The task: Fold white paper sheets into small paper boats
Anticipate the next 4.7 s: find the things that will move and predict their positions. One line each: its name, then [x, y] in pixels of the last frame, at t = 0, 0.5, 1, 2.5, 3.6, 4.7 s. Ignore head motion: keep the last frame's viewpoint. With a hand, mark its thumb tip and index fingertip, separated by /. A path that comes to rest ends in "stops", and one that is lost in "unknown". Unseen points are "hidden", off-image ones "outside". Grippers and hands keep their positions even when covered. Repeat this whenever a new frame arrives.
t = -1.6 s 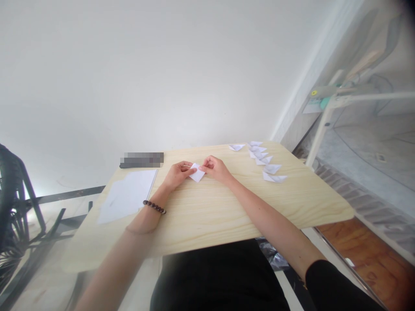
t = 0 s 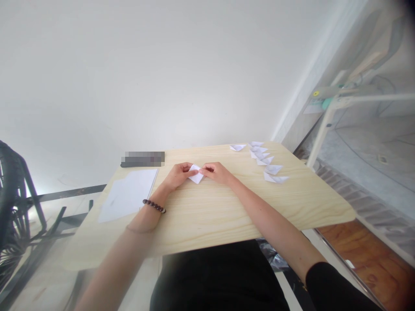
left hand: [198, 171]/[198, 169] [196, 169]/[199, 167] [194, 168]/[196, 166] [192, 165]/[196, 167] [194, 170]/[196, 169] [193, 167]/[197, 168]

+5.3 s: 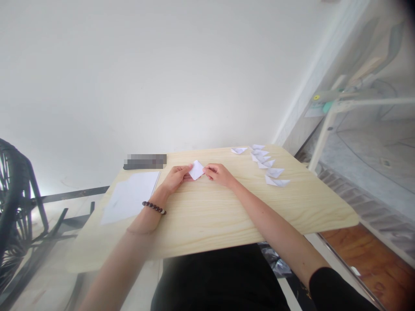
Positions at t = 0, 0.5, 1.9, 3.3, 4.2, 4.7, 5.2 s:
left hand: [193, 167]/[199, 170] [196, 174]/[198, 173] [196, 170]/[196, 166] [198, 176]/[198, 167] [197, 171]/[197, 168] [196, 169]/[195, 167] [196, 175]/[198, 173]
right hand: [205, 170]/[209, 177] [204, 174]/[205, 178] [203, 174]/[205, 180] [203, 176]/[203, 179] [204, 172]/[204, 169] [205, 170]/[206, 168] [209, 173]/[205, 173]

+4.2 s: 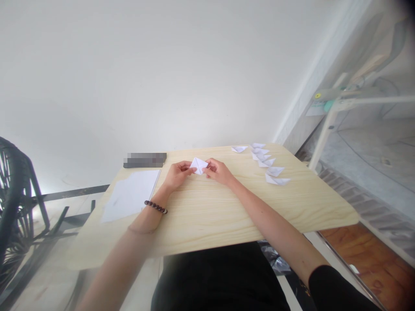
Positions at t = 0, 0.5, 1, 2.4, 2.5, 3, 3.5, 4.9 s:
left hand: [197, 170]/[197, 166] [196, 168]/[195, 166] [196, 173]/[198, 171] [196, 174]/[196, 176] [195, 174]/[195, 176] [194, 172]/[194, 174] [195, 171]/[194, 171] [197, 173]/[197, 173]

